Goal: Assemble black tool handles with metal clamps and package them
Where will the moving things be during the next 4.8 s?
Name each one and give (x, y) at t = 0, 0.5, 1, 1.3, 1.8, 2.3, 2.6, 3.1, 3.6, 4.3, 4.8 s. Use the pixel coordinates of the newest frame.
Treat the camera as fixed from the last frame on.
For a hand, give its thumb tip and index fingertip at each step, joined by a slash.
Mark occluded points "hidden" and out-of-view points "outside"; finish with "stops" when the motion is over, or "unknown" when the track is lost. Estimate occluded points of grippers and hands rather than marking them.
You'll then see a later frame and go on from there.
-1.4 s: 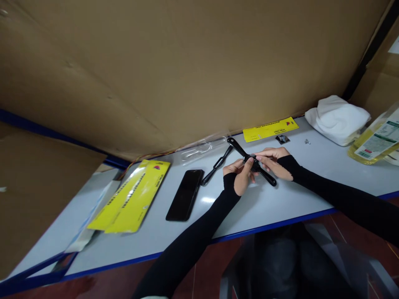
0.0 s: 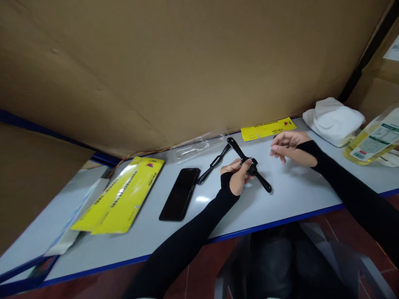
right hand: (269, 149)/(271, 148) (252, 167)/(262, 167) (258, 172)/(262, 165) (261, 172)/(270, 172) (257, 173)/(266, 171) (255, 176)/(264, 171) (255, 176)/(259, 168) (256, 173)/(264, 167) (256, 177)/(263, 174) (257, 173)/(269, 175) (255, 176)/(260, 170)

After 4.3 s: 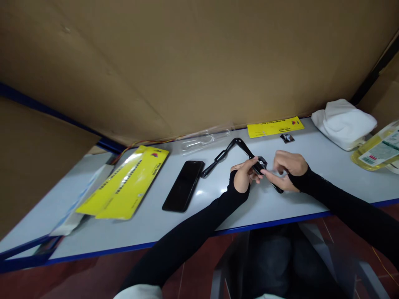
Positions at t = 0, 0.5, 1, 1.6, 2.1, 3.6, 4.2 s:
left hand: (260, 157)/(259, 164) (258, 154)/(258, 165) (260, 155)/(259, 166) (260, 154)/(259, 167) (259, 154)/(259, 166) (265, 158)/(267, 173) (261, 158)/(270, 171)
right hand: (264, 172)/(276, 174) (261, 175)/(267, 169) (263, 171)/(278, 174) (262, 172)/(273, 171) (262, 175)/(263, 164) (262, 166)/(271, 168) (266, 163)/(272, 166)

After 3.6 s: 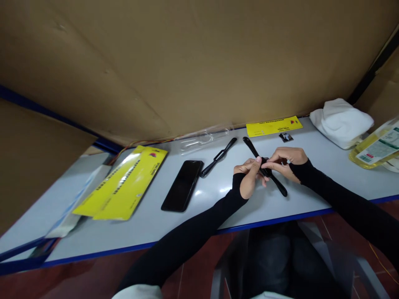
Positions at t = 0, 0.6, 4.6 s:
black two-handled tool body: (265, 166) (261, 160) (268, 183)
black clamp plate: (266, 165) (263, 160) (269, 180)
yellow backing card: (274, 126) (274, 126) (316, 101)
clear plastic blister shell: (202, 141) (202, 141) (270, 186)
left hand: (264, 157)/(267, 172) (261, 157)/(269, 170) (281, 183)/(275, 175)
right hand: (261, 165)/(270, 167) (265, 162)/(271, 165) (343, 79)/(344, 78)

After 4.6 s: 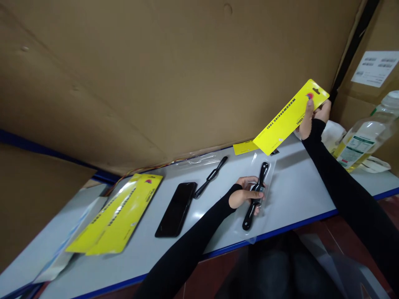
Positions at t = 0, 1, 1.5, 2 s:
yellow backing card: (291, 117) (283, 131) (288, 126) (261, 160)
left hand: (267, 196)/(263, 188) (267, 197)/(263, 190) (266, 198)/(263, 189) (258, 189)/(260, 185)
right hand: (306, 99)/(308, 97) (293, 106)/(297, 100) (298, 103)/(306, 106) (264, 139)/(265, 135)

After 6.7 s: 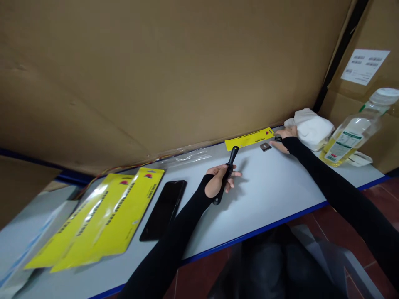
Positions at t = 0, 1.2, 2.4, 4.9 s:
black two-handled tool body: (226, 175) (238, 170) (234, 169) (236, 172)
black clamp plate: (278, 139) (278, 139) (278, 139) (252, 152)
square metal blade: (265, 147) (240, 165) (234, 167) (237, 169)
left hand: (233, 164)/(235, 168) (241, 165)/(236, 165) (238, 163)/(226, 169) (240, 165)/(227, 170)
right hand: (267, 144)/(272, 136) (237, 163)/(241, 161) (237, 168)/(235, 164) (250, 154)/(251, 152)

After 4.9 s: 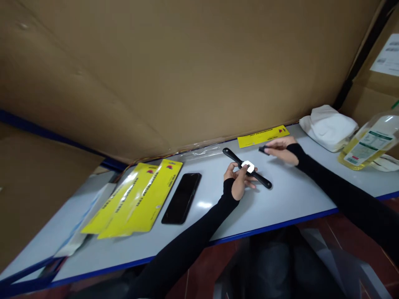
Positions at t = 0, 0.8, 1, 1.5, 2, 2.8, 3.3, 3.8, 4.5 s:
black clamp plate: (264, 149) (250, 167) (249, 168) (249, 168) (248, 167) (251, 171) stops
small silver screw: hidden (287, 151) (287, 151) (287, 151) (279, 151) (265, 151) (251, 167) (252, 169) (254, 171)
right hand: (261, 151)/(263, 150) (248, 170)/(252, 165) (247, 170)/(251, 167) (247, 170)/(249, 166) (276, 150)/(275, 143) (258, 155)/(257, 149) (253, 166)/(247, 169) (252, 169)/(257, 178) (251, 175)/(253, 169)

